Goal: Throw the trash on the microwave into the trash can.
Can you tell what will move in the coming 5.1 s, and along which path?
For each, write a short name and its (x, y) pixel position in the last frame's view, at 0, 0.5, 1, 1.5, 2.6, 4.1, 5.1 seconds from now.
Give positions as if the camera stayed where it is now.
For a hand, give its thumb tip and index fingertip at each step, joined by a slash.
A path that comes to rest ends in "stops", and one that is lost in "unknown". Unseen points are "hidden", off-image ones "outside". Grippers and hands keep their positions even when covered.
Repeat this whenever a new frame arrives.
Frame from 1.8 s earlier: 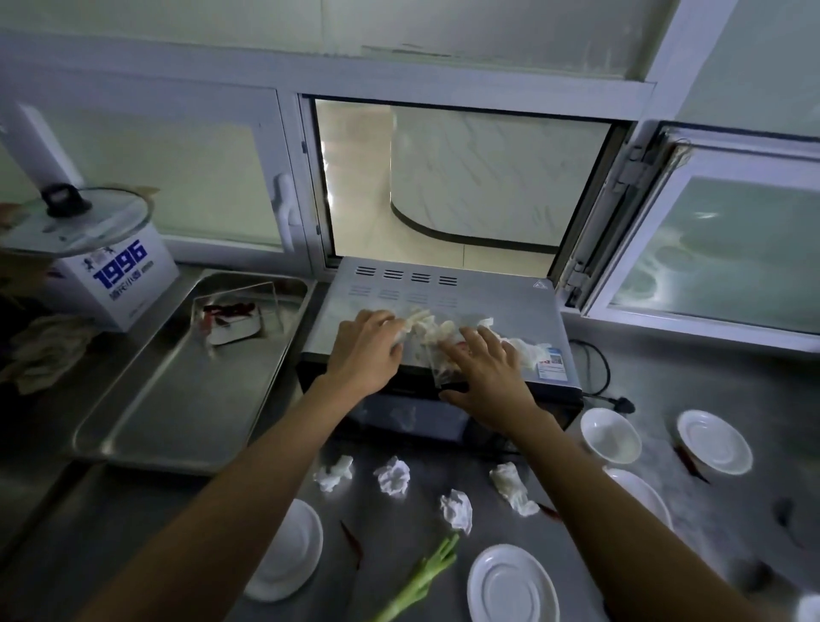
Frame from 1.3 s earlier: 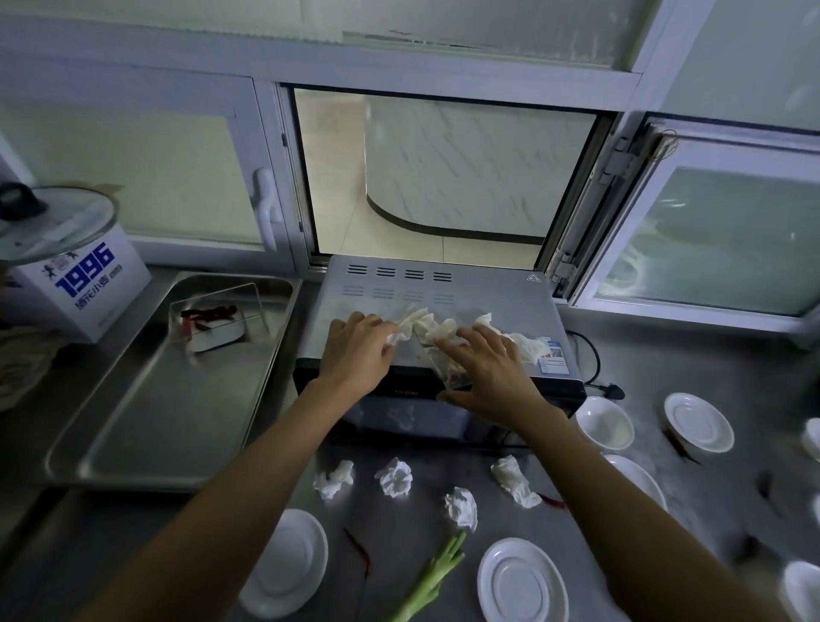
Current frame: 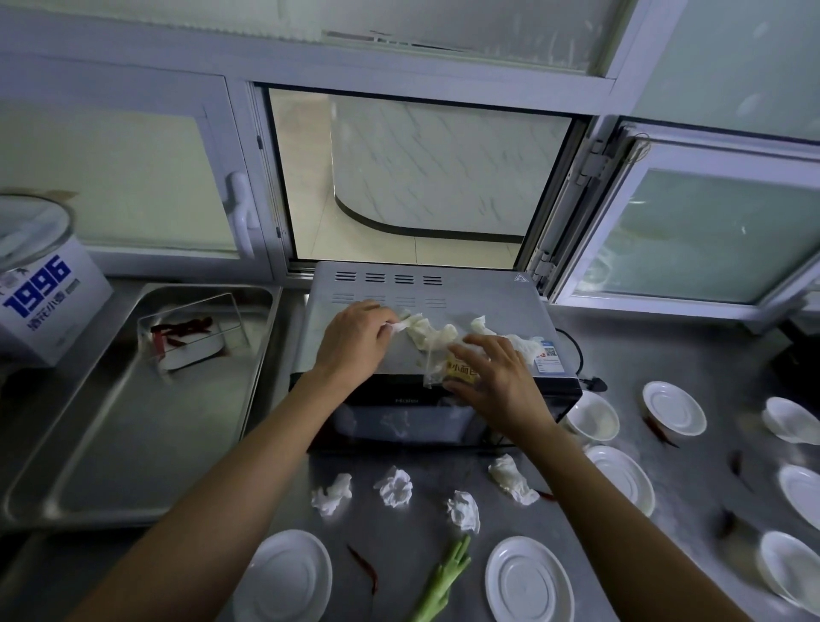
crumpled white tissue: (402, 324) (412, 296) (510, 341) (693, 519) outside outside outside
clear plastic wrapper with yellow label: (454, 367) (466, 350) (576, 396) outside outside outside hidden
left hand: (390, 327)/(395, 325) (399, 288)/(409, 286) (524, 338)/(534, 333) (779, 578)/(790, 582) outside outside outside
right hand: (449, 383)/(453, 346) (457, 367)/(467, 330) (566, 415)/(585, 379) outside outside outside outside

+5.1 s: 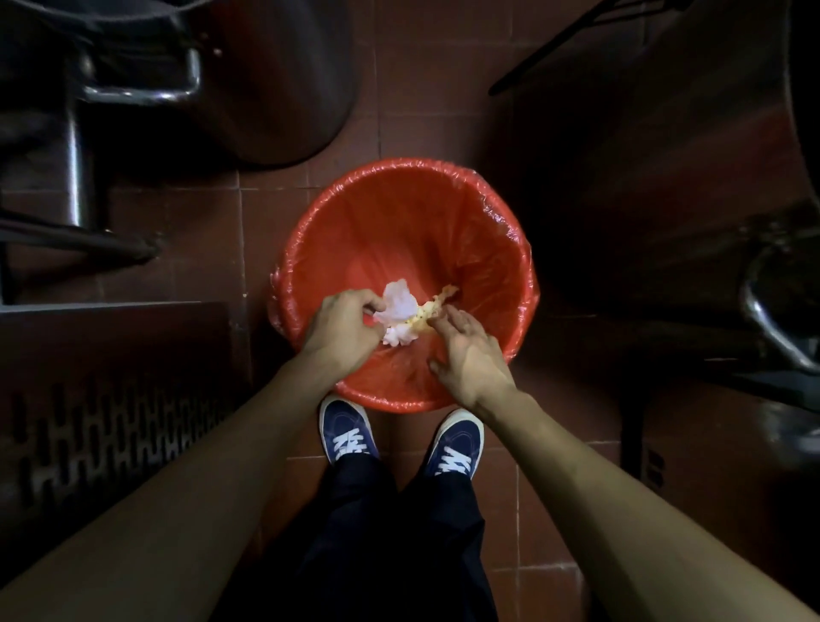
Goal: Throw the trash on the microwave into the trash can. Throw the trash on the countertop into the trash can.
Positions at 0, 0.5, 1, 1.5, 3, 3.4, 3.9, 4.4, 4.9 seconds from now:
left hand: (382, 329)/(387, 311) (370, 378)/(378, 332) unknown
right hand: (432, 357)/(432, 313) (459, 405)/(467, 325) unknown

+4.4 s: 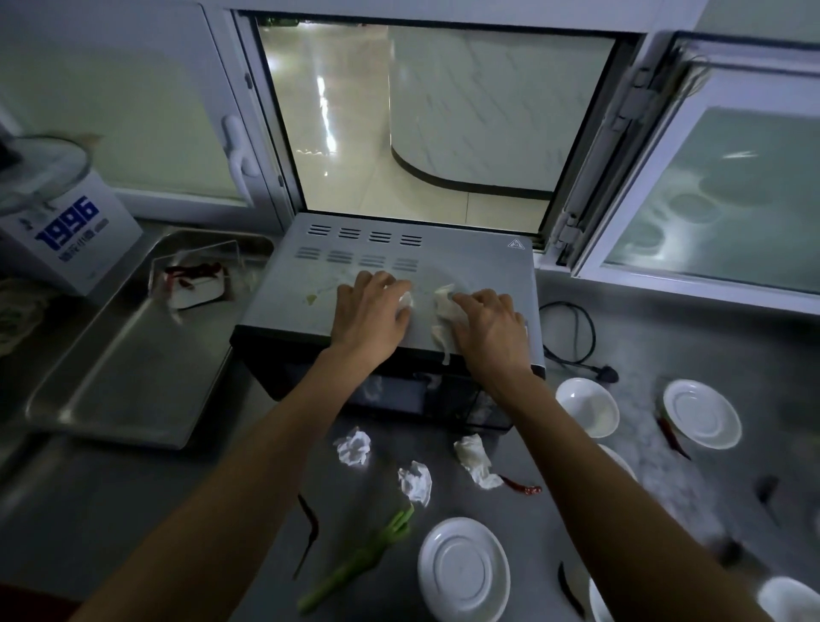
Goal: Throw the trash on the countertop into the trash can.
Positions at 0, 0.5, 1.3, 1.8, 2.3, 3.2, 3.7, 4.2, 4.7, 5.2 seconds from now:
crumpled white tissue: (405, 300) (400, 299) (467, 322) hidden hidden hidden outside outside outside outside
long crumpled white tissue: (448, 305) (442, 304) (509, 346) (656, 485) outside outside outside outside outside outside
left hand: (404, 306)/(408, 281) (386, 300)/(403, 290) (462, 323)/(472, 316) (600, 441)/(615, 441) outside outside outside outside outside outside
right hand: (459, 320)/(458, 295) (459, 330)/(453, 311) (537, 358)/(524, 341) (707, 537)/(687, 508) outside outside outside outside outside outside

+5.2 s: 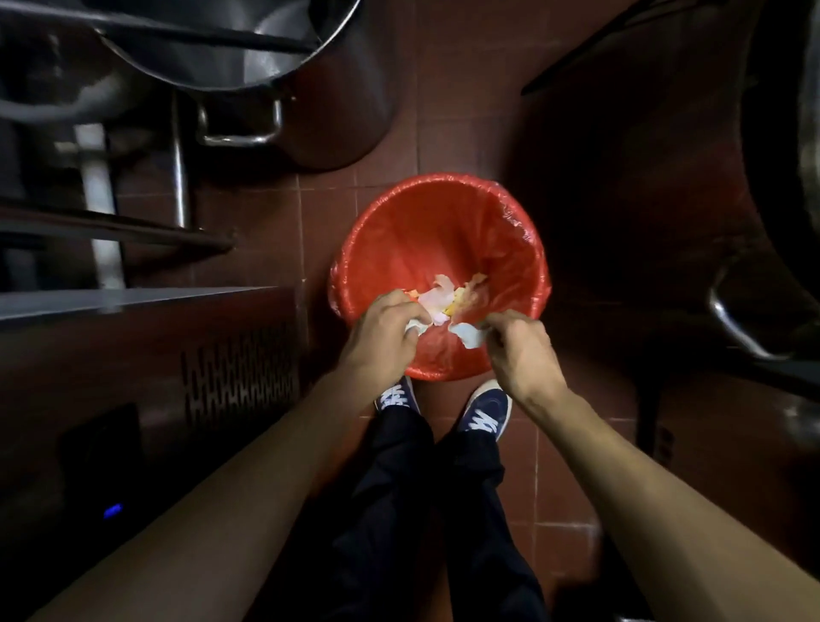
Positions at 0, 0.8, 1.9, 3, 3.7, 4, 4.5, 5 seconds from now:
crumpled white tissue: (416, 327) (432, 313) (432, 313) hidden hidden hidden hidden hidden
long crumpled white tissue: (469, 335) (475, 295) stops
left hand: (410, 330)/(427, 324) (423, 313)/(429, 295) unknown
right hand: (500, 338)/(477, 327) (482, 331)/(472, 310) unknown

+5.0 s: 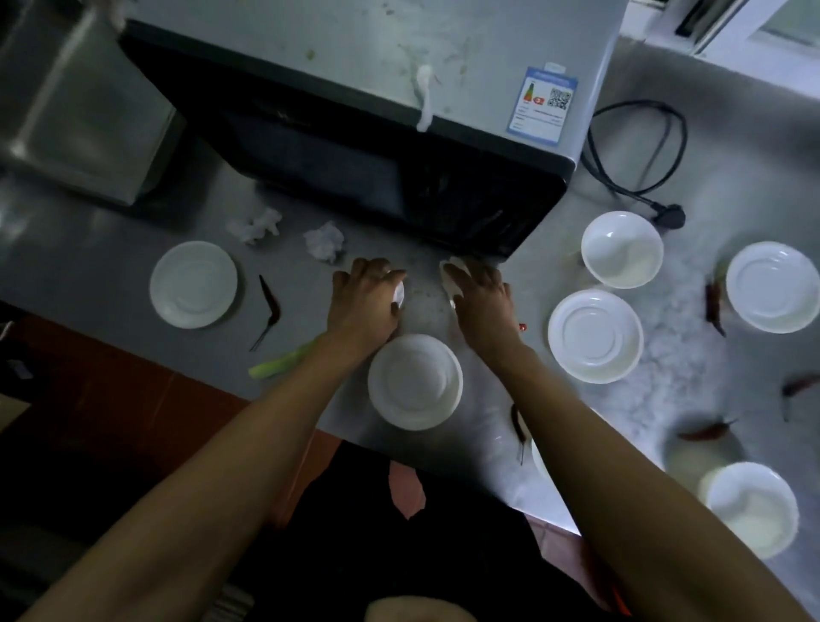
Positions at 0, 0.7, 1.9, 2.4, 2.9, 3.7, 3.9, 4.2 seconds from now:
white tissue wad: (398, 292) (404, 288) (668, 593) outside outside outside outside outside
oblong white tissue wad: (451, 276) (448, 290) outside outside outside outside outside outside
left hand: (392, 306)/(398, 272) (386, 287)/(402, 281) (664, 592)/(670, 599) outside outside outside outside outside
right hand: (459, 299)/(451, 264) (449, 300)/(444, 283) outside outside outside outside outside outside

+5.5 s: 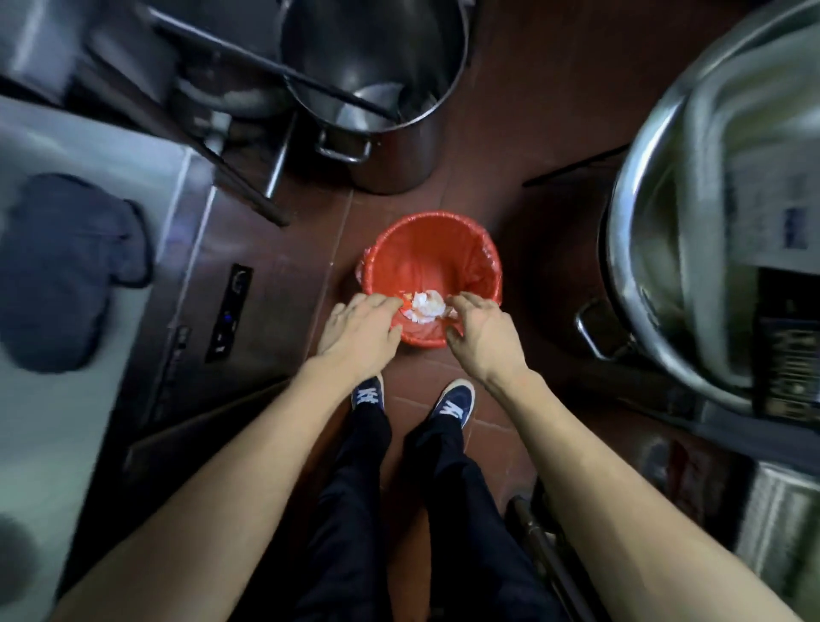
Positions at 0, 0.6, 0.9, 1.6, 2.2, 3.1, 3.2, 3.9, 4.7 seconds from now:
left hand: (398, 321)/(398, 293) (197, 435)/(166, 377) outside outside outside outside outside outside outside
right hand: (448, 329)/(448, 302) (266, 421)/(257, 375) outside outside outside outside outside outside outside

